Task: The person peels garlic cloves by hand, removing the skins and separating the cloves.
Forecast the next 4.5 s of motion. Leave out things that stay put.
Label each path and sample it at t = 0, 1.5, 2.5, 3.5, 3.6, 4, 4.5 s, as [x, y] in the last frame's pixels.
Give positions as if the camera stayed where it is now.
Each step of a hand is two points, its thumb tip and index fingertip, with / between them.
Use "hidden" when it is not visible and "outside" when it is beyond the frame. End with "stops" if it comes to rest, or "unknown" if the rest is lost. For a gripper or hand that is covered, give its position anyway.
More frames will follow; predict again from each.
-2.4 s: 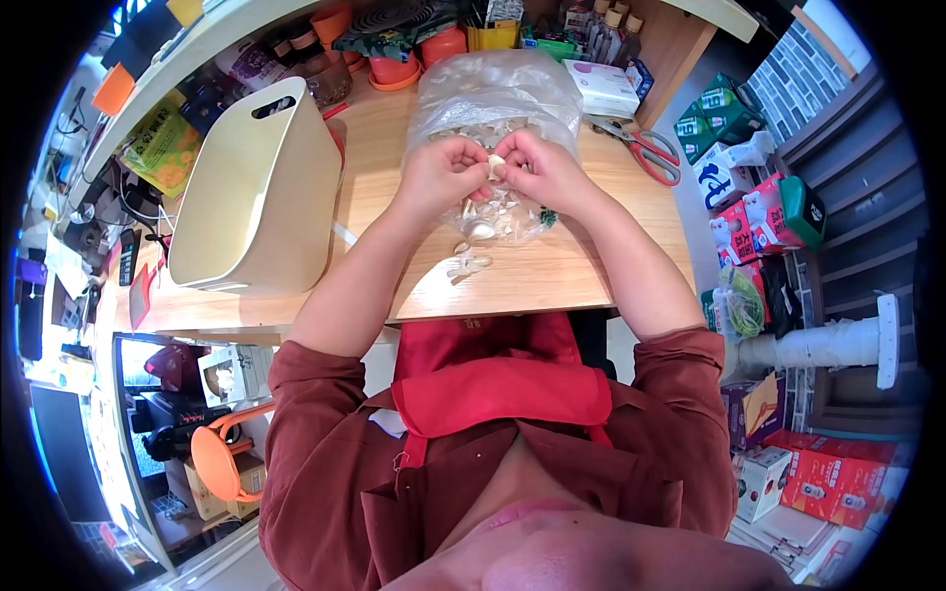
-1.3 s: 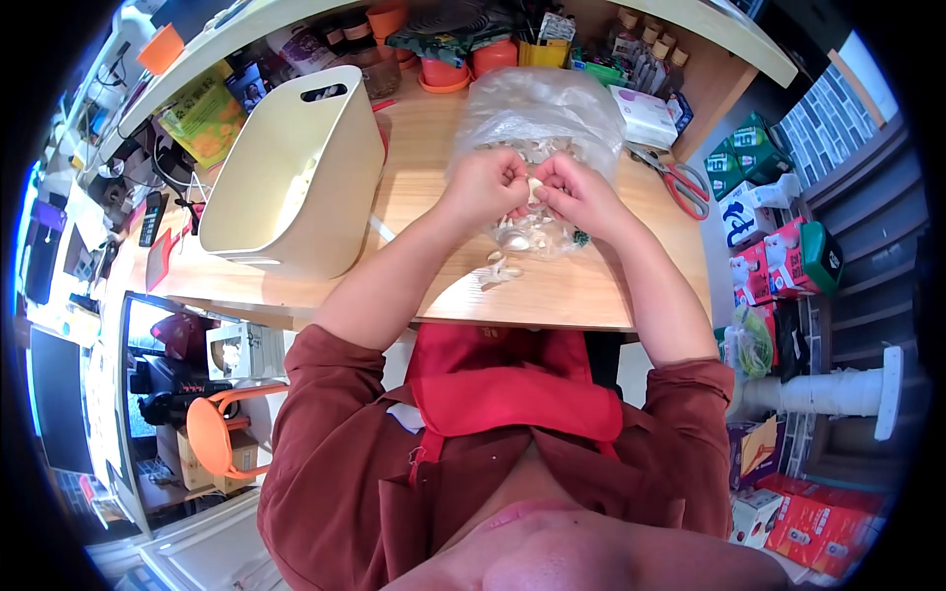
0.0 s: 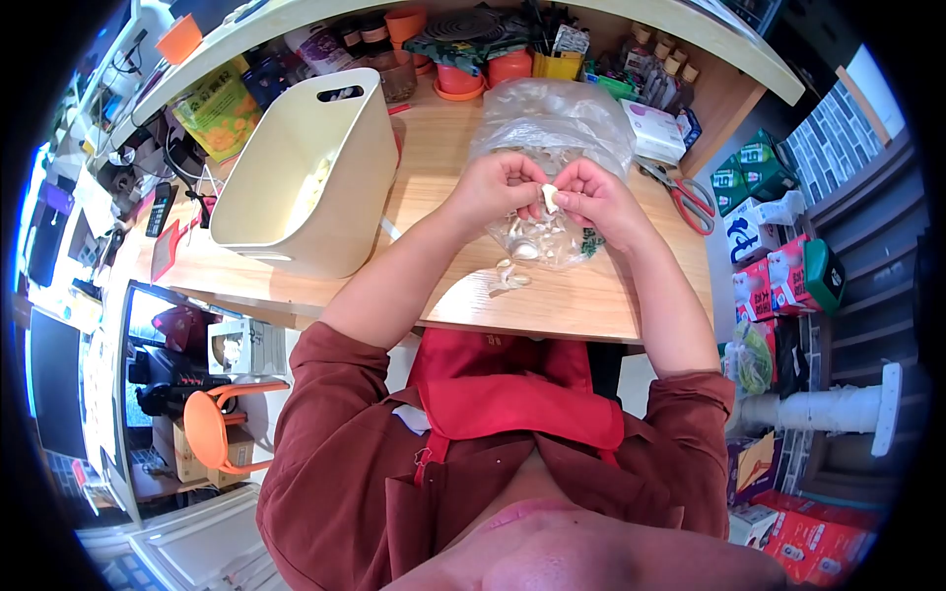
left hand: [544, 190]/[546, 184] [533, 181]/[537, 173] [548, 182]/[556, 205] [542, 180]/[551, 192] [540, 182]/[547, 191] [540, 180]/[543, 184] [536, 182]/[538, 184]

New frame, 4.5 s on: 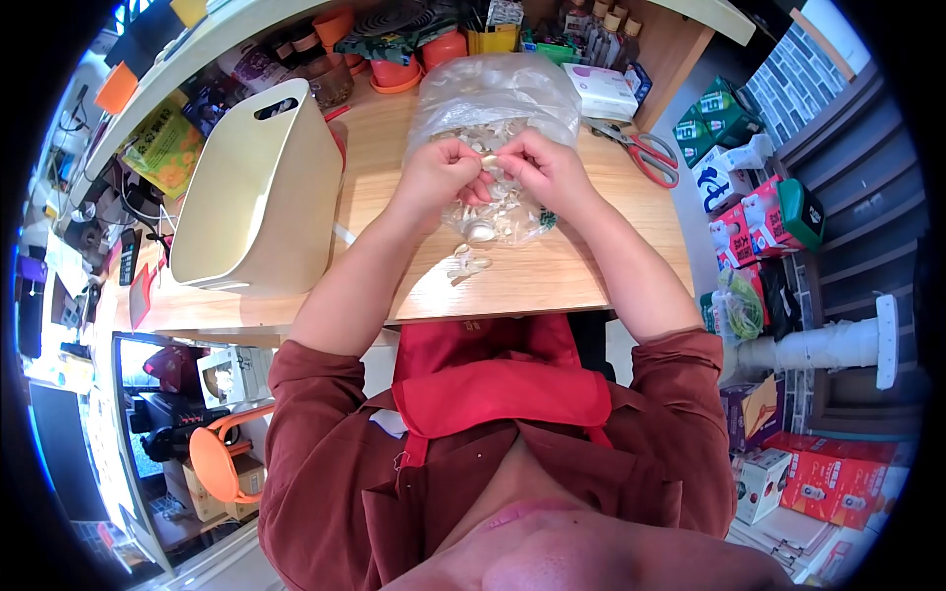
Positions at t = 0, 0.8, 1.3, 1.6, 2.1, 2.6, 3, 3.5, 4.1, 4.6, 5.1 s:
small pale garlic clove: [491, 161] [506, 154] [508, 147] [508, 151] [520, 145] [529, 178] [524, 174] [517, 169] hidden hidden [512, 185]
plump white garlic clove: [482, 233] [482, 233] [482, 233] [482, 233] [482, 233] [483, 206] [486, 155] [484, 157] [494, 151] [496, 155] [492, 147]
left hand: [480, 161]/[482, 162] [484, 160]/[485, 156] [468, 148]/[471, 144] [475, 160]/[486, 136] [482, 160]/[482, 151] [486, 217]/[494, 198] [483, 162]/[490, 146] [467, 141]/[467, 141] [488, 151]/[481, 147] [484, 154]/[481, 148] [468, 146]/[469, 147]
right hand: [501, 162]/[502, 157] [495, 169]/[498, 147] [500, 165]/[503, 141] [495, 169]/[502, 147] [509, 156]/[507, 143] [516, 161]/[513, 153] [499, 151]/[497, 149] [489, 178]/[479, 144] [492, 162]/[491, 167] [486, 161]/[491, 174] [496, 153]/[481, 157]

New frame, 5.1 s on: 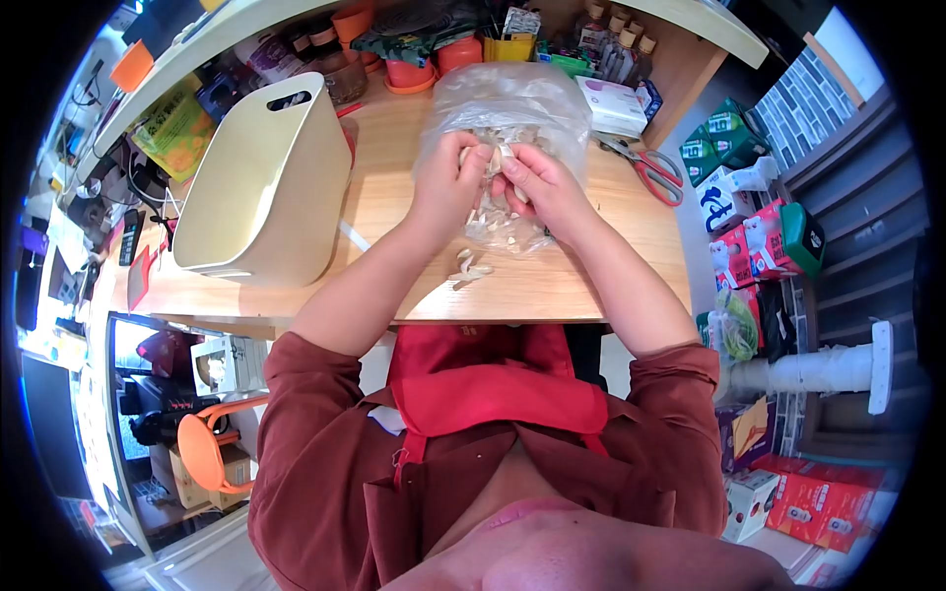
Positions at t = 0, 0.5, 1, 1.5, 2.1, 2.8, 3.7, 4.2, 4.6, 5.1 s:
left hand: [479, 152]/[480, 153] [487, 158]/[494, 159] [494, 164]/[498, 163] [489, 170]/[489, 171] [491, 170]/[492, 171] [487, 179]/[480, 177] [493, 163]/[494, 163] [487, 164]/[493, 160] [482, 166]/[486, 169] [489, 161]/[479, 157]
right hand: [506, 161]/[491, 164] [507, 171]/[501, 147] [508, 175]/[500, 149] [506, 182]/[500, 158] [499, 181]/[499, 162] [510, 161]/[503, 154] [503, 173]/[498, 157] [504, 173]/[499, 158] [502, 177]/[495, 163] [500, 172]/[497, 166]

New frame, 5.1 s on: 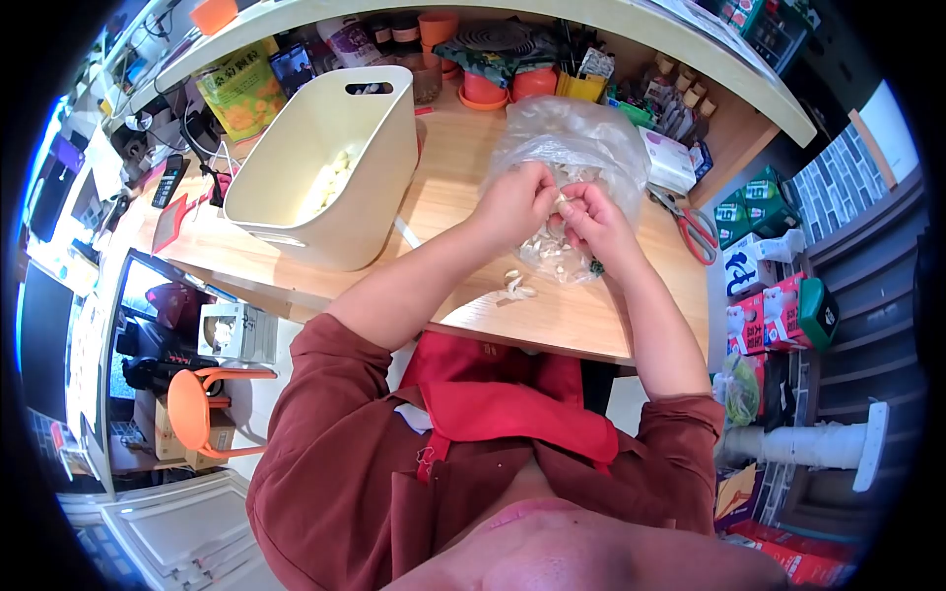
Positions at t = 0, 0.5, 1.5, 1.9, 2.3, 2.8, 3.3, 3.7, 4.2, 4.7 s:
plump white garlic clove: [562, 201] [559, 205] [577, 187] [575, 192] [574, 197] [576, 207] [593, 210] [589, 211] stops
garlic clove with papery skin: hidden hidden hidden [533, 199] [527, 197] [549, 200] [569, 203] [565, 207] [562, 208] [561, 198]
left hand: [554, 191]/[545, 186] [552, 196]/[545, 186] [564, 201]/[564, 179] [564, 206]/[571, 181] [552, 198]/[561, 177] [550, 192]/[559, 181] [564, 209]/[565, 185] [565, 207]/[569, 181] [557, 207]/[570, 183] [544, 205]/[555, 185]
right hand: [563, 204]/[560, 198] [562, 205]/[556, 205] [588, 189]/[574, 186] [594, 192]/[577, 190] [590, 197]/[571, 191] [579, 210]/[576, 188] [565, 214]/[570, 195] [563, 218]/[568, 198] [562, 220]/[563, 200] [562, 216]/[560, 187]

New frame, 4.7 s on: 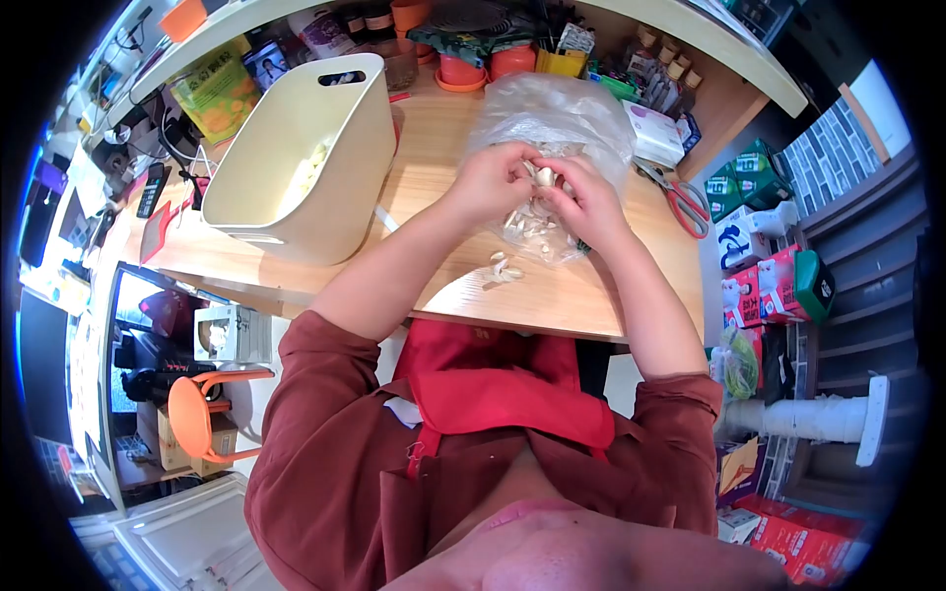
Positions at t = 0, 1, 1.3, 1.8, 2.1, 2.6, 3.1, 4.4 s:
garlic clove with papery skin: [544, 176] [517, 165] [528, 160] [535, 183] [537, 187] [551, 170] stops
left hand: [527, 184]/[537, 163] [528, 176]/[537, 154] [531, 166]/[538, 151] [533, 171]/[548, 154] [538, 172]/[553, 160] [538, 161]/[541, 167] [543, 166]/[541, 165] [533, 172]/[537, 174]
right hand: [546, 194]/[541, 164] [574, 166]/[569, 160] [572, 162]/[567, 168] [550, 195]/[543, 173] [549, 195]/[546, 178] [550, 182]/[547, 163] stops

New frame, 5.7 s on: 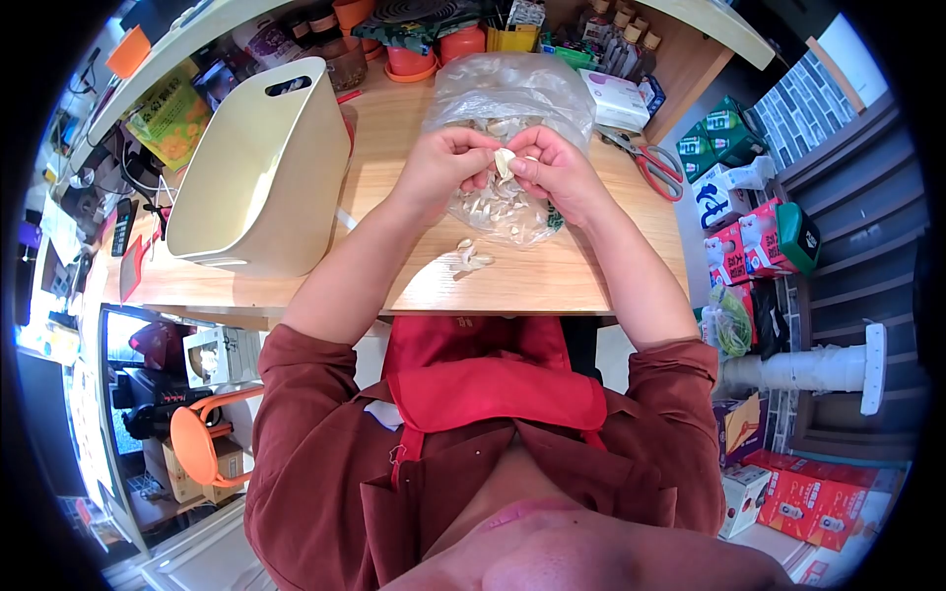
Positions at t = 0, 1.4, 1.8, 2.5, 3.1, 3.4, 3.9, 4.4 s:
plump white garlic clove: hidden [547, 151] [542, 155] [536, 160] stops
garlic clove with papery skin: [504, 163] [518, 146] [511, 148] [507, 156] [505, 163] [505, 167] [504, 164] [506, 158]
left hand: [493, 153]/[499, 149] [478, 150]/[478, 156] [499, 148]/[503, 136] [504, 156]/[501, 141] stops
right hand: [512, 162]/[512, 150] [516, 157]/[519, 138] [517, 151]/[508, 140] [507, 171]/[502, 148] [503, 179]/[498, 153] [501, 184]/[498, 158] [503, 181]/[500, 156] [505, 175]/[502, 150]

